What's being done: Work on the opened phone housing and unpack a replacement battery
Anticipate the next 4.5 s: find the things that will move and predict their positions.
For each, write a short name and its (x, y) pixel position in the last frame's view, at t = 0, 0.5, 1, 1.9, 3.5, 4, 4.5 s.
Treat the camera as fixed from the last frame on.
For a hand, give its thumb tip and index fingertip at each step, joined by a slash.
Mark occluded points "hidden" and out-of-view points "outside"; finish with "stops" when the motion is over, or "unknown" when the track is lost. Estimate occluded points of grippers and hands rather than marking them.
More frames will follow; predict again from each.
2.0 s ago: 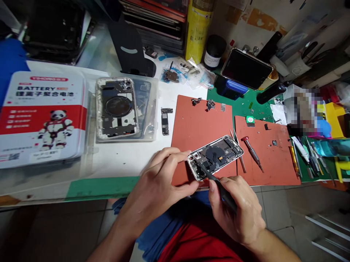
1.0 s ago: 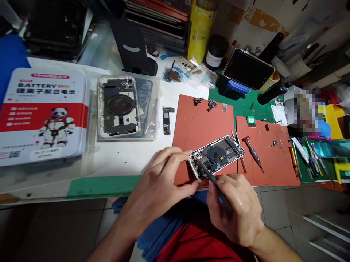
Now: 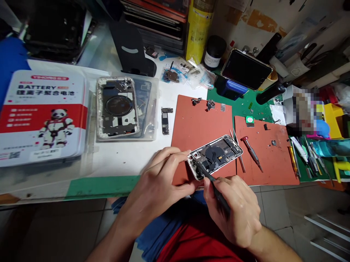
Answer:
opened silver phone housing: (214, 157) (214, 157) (215, 157) (215, 156) (207, 157) hidden hidden
dark gray precision screwdriver: (215, 189) (223, 179) (222, 178) (220, 179) (308, 174) (306, 152) (298, 150)
right hand: (211, 184)/(211, 186) (218, 179)/(224, 180) (216, 180)/(223, 178) (216, 179)/(220, 180) (290, 183)/(303, 181) (295, 158)/(290, 155) (288, 158)/(287, 155)

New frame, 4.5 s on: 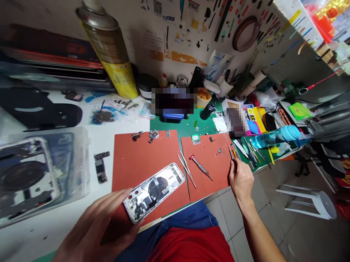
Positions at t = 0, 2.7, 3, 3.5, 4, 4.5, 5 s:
dark gray precision screwdriver: (231, 157) hidden (219, 168) stops
metal tweezers: (186, 168) (186, 168) (186, 168) (186, 168) (190, 165) (190, 166) (179, 159)
right hand: (232, 162)/(232, 159) (207, 147)/(207, 150) (186, 159)/(180, 161) (184, 156)/(180, 157) (196, 178)/(196, 179) (177, 170)/(172, 169) (172, 160)/(161, 163)

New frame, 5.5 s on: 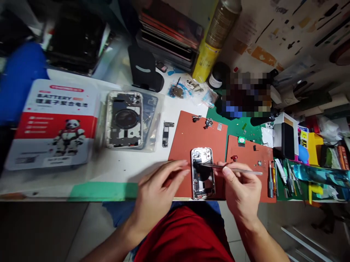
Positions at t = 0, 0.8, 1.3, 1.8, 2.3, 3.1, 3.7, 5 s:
metal tweezers: (231, 169) (225, 175) (227, 176) (226, 175) (227, 176) (218, 154) (217, 152) (223, 154)
left hand: (185, 172)/(188, 164) (190, 172)/(198, 167) (190, 173)/(200, 167) (190, 172)/(199, 167) (191, 173)/(198, 167) (195, 167)/(198, 154) stops
right hand: (225, 167)/(227, 166) (217, 175)/(220, 172) (218, 176)/(220, 172) (218, 175)/(220, 173) (217, 176)/(220, 173) (212, 154)/(215, 153) stops

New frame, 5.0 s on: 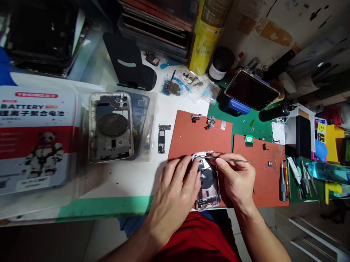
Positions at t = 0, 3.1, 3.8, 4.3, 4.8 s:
dark gray precision screwdriver: (282, 183) (289, 168) (231, 175) (226, 175) (231, 182)
metal tweezers: (229, 159) (232, 167) stops
left hand: (196, 175)/(199, 159) (189, 177)/(193, 177) (190, 180)/(192, 179) (190, 180)/(191, 184) (188, 181)/(194, 182)
right hand: (216, 160)/(219, 158) (285, 165)/(300, 168) (239, 172)/(245, 164) (232, 172)/(240, 164) (236, 181)/(250, 173)

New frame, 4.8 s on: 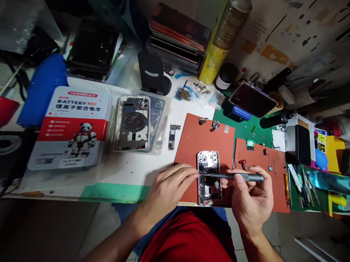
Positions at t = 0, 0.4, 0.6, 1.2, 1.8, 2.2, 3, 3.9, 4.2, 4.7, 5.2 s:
dark gray precision screwdriver: (232, 177) (232, 177) (232, 177) (232, 178) (232, 179) (232, 179) (232, 180) (253, 174) (235, 172) (225, 176) (223, 174)
left hand: (194, 175)/(199, 176) (195, 176)/(199, 176) (194, 177)/(199, 177) (194, 176)/(199, 176) (195, 175)/(198, 176) (194, 175)/(198, 176) (194, 174)/(196, 175) (194, 174)/(202, 164) (198, 170)/(202, 158) stops
right hand: (237, 176)/(250, 171) (234, 177)/(248, 172) (234, 177)/(249, 172) (233, 179)/(249, 174) (232, 179)/(250, 175) (232, 180)/(248, 175) (230, 180)/(248, 176) (240, 176)/(267, 170) (225, 173)/(240, 170) (216, 176)/(223, 180) (220, 176)/(219, 170)

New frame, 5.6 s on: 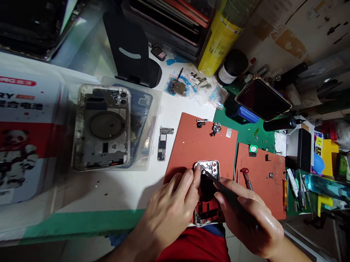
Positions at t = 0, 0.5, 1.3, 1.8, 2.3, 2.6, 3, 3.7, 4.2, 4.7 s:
dark gray precision screwdriver: (231, 199) (233, 184) (233, 184) (234, 184) (236, 180) (237, 184) (235, 186) (234, 182) (236, 182) (233, 181)
left hand: (190, 184)/(199, 170) (185, 189)/(195, 182) (185, 190)/(193, 182) (185, 187)/(198, 172) (195, 164)/(202, 162) (198, 163)/(202, 161) (198, 163)/(203, 161) (196, 164)/(200, 163) stops
right hand: (222, 196)/(225, 201) (222, 177)/(217, 177) (224, 177)/(222, 178) (225, 178)/(221, 176) (225, 177)/(224, 179) (228, 178)/(225, 183) (226, 181)/(226, 184) (226, 176)/(221, 180) (225, 174)/(225, 179) (224, 175)/(221, 183)

